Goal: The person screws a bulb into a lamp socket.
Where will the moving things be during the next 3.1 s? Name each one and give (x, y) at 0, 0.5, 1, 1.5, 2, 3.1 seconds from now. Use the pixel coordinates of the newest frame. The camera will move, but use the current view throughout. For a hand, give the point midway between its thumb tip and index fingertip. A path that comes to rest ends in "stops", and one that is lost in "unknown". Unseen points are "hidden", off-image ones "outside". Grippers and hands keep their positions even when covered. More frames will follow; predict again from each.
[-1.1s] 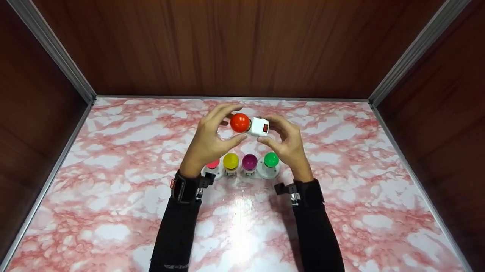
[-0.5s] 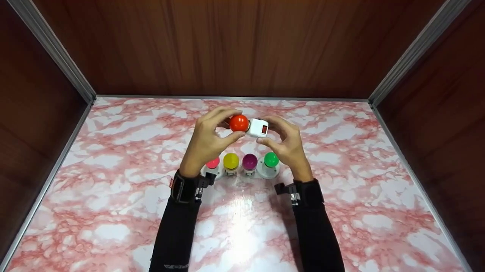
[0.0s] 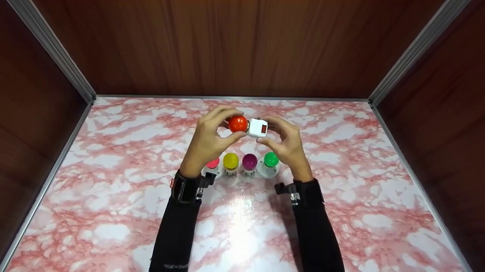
red light bulb: (238, 124) (237, 125) (243, 131) (248, 133) (256, 134) hidden
white lamp socket with red switch: (258, 128) (255, 131) (253, 141) (254, 145) (260, 147) hidden
left hand: (249, 122) (249, 123) (255, 128) stops
right hand: (263, 127) (259, 128) (253, 134) (256, 137) (264, 138) unknown

